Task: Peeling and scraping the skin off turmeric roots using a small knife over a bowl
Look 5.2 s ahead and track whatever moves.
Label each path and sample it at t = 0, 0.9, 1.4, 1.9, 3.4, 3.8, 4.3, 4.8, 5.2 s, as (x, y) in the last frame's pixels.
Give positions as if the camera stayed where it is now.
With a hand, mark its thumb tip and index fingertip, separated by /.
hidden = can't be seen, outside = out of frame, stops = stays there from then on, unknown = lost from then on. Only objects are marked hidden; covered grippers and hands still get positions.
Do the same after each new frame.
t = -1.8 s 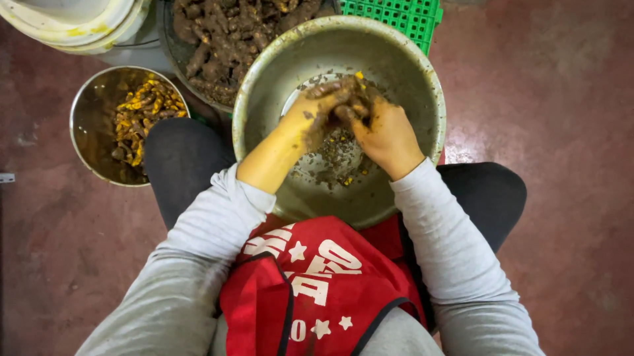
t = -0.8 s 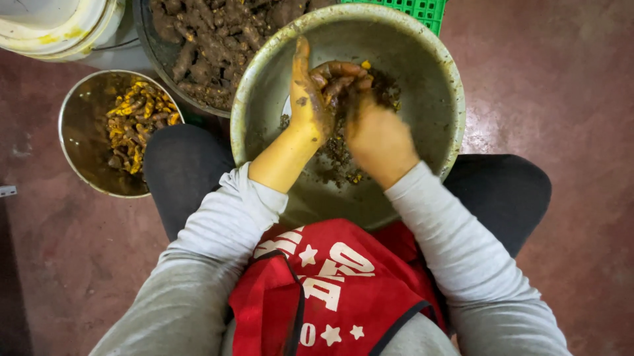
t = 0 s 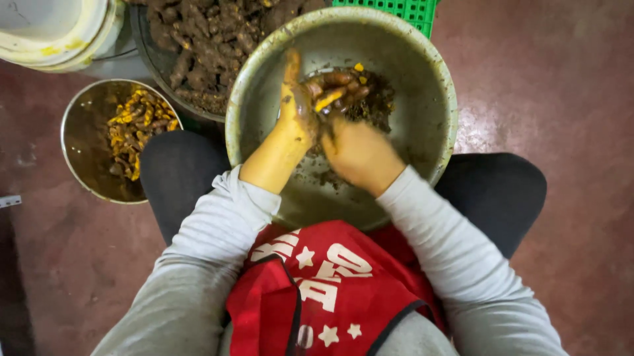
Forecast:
small knife: (327, 123) (365, 119) (388, 68) (376, 84) (349, 94) (342, 105) (342, 108) (350, 94) (353, 95)
turmeric root piece: (330, 98) (339, 106) (341, 102) hidden (336, 88) (344, 88) (339, 87) (340, 97) (337, 89)
left hand: (292, 49)/(343, 81) (331, 71)/(363, 76) (350, 69)/(351, 66) (314, 112)/(332, 82) (341, 57)/(353, 72) (347, 61)/(354, 70) (341, 58)/(343, 70) (352, 62)/(347, 70) (340, 55)/(348, 62)
right hand: (323, 135)/(335, 139) (343, 94)/(346, 100) (366, 93)/(379, 79) (364, 120)/(381, 73) (338, 116)/(354, 92) (329, 117)/(349, 122) (332, 119)/(356, 131) (325, 117)/(348, 96) (329, 115)/(345, 95)

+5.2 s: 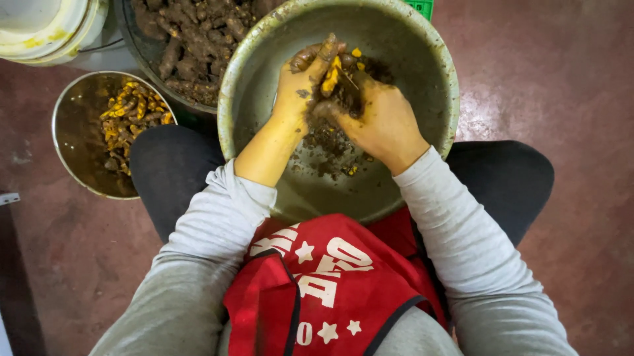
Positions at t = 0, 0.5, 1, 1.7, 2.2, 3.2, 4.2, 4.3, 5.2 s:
small knife: (349, 83) (348, 86) (348, 95) (348, 80) (346, 80) (341, 80) (340, 85) (322, 108) (373, 58)
turmeric root piece: (332, 77) (335, 79) (335, 76) (331, 78) (325, 77) (324, 74) (323, 83) (320, 76) (339, 65)
left hand: (333, 40)/(343, 47) (336, 44)/(338, 37) (310, 84)/(351, 56) (338, 42)/(351, 57) (332, 52)/(336, 39) (321, 42)/(328, 49) (335, 46)/(347, 55) (322, 39)/(327, 43) (336, 86)/(342, 32)
right hand: (324, 104)/(340, 83) (323, 101)/(335, 79) (326, 105)/(334, 91) (326, 102)/(343, 70) (338, 107)/(353, 109) (343, 100)/(352, 89) (339, 105)/(353, 103) (324, 128)/(341, 132) (370, 70)/(372, 70)

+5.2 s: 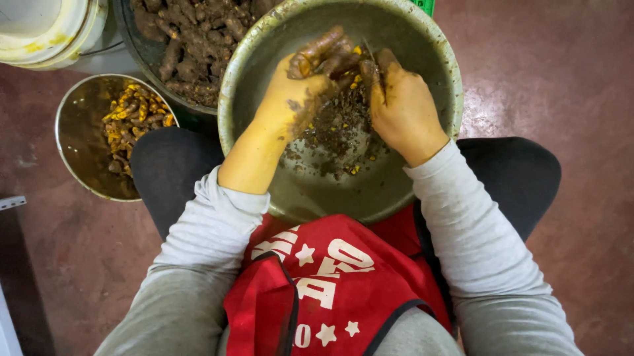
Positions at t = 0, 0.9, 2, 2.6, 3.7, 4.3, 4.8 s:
small knife: (371, 57) (353, 104) (336, 93) (327, 118) (347, 94) (332, 108) (326, 107)
turmeric root piece: (337, 65) (323, 79) (323, 78) (331, 77) (320, 77) (318, 73) (326, 80)
left hand: (334, 86)/(340, 32) (303, 47)/(348, 28) (271, 46)/(332, 24) (312, 63)/(326, 15) (295, 55)/(323, 54) (272, 31)/(329, 42) (277, 37)/(339, 67)
right hand: (368, 69)/(370, 69) (339, 112)/(330, 98) (334, 107)/(341, 106) (324, 132)/(334, 128) (343, 101)/(353, 90) (328, 121)/(343, 123) (324, 123)/(339, 116)

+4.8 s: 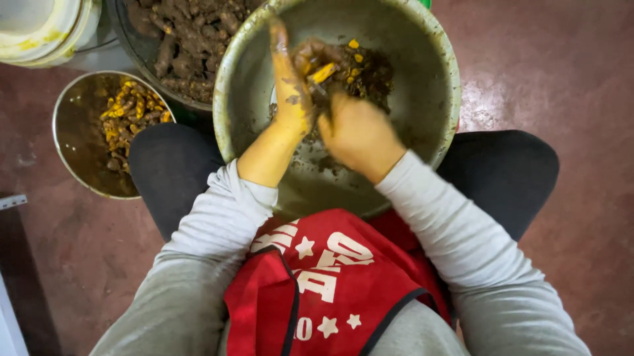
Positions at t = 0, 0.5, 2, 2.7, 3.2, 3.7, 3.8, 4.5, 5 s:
small knife: (323, 101) (328, 100) (338, 83) (338, 76) (360, 129) (354, 101) (352, 82) (342, 77) (341, 87)
left hand: (271, 29)/(335, 60) (275, 36)/(338, 57) (300, 37)/(334, 67) (318, 49)/(324, 78) (363, 77)/(342, 31) (313, 38)/(326, 29) (308, 33)/(329, 27) (300, 33)/(327, 28) (309, 50)/(329, 15)
right hand: (321, 117)/(337, 110) (324, 114)/(337, 108) (339, 103)/(349, 101) (343, 102)/(345, 93) (353, 97)/(348, 90) (350, 99)/(343, 72) (350, 81)/(342, 59) (342, 94)/(346, 105) (338, 102)/(346, 110)

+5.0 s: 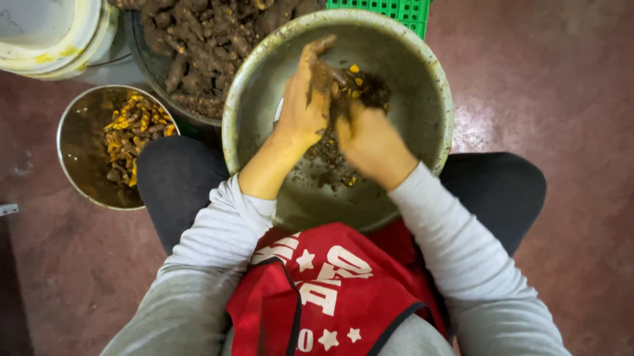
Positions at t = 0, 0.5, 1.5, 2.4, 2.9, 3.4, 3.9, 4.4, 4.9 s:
small knife: (344, 105) (351, 90) (365, 80) (333, 105) (327, 115) (344, 101) (332, 118) (376, 102) (374, 93)
turmeric root piece: (334, 89) (336, 94) (346, 83) (333, 83) (335, 91) (327, 76) (326, 106) (354, 107) (351, 95)
left hand: (319, 70)/(336, 40) (327, 73)/(336, 35) (335, 93)/(355, 63) (285, 42)/(354, 63) (280, 38)/(356, 64) (283, 32)/(350, 38) (280, 41)/(351, 68) (347, 76)/(367, 70) (355, 78)/(359, 62)
right hand: (341, 119)/(347, 126) (351, 105)/(360, 110) (362, 93)/(369, 99) (334, 117)/(343, 124) (326, 126)/(337, 136) (342, 111)/(355, 114) (326, 128)/(341, 135) (362, 115)/(373, 98) (365, 94)/(374, 53)

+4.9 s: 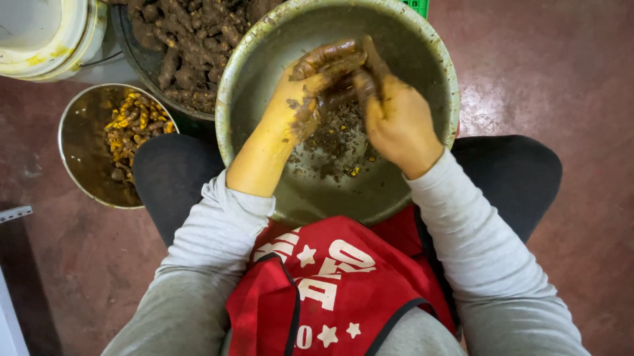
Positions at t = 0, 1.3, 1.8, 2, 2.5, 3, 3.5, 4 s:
small knife: (369, 79) (358, 69) (366, 66) (357, 71) (363, 71) (353, 71) (354, 60) (337, 81)
turmeric root piece: (345, 83) (343, 73) (345, 71) (339, 68) (338, 74) (343, 63) (341, 71) (346, 62)
left hand: (347, 65)/(351, 46) (342, 78)/(348, 73) (341, 84)/(342, 79) (333, 74)/(338, 59) (343, 86)/(342, 64) (340, 79)/(343, 59) (334, 82)/(340, 60) (331, 78)/(337, 56)
right hand: (359, 81)/(367, 36) (355, 65)/(340, 49) (362, 55)/(347, 50) (351, 70)/(355, 40) (356, 68)/(349, 65) (347, 73)/(358, 33) (351, 71)/(349, 39) (339, 87)/(359, 28)

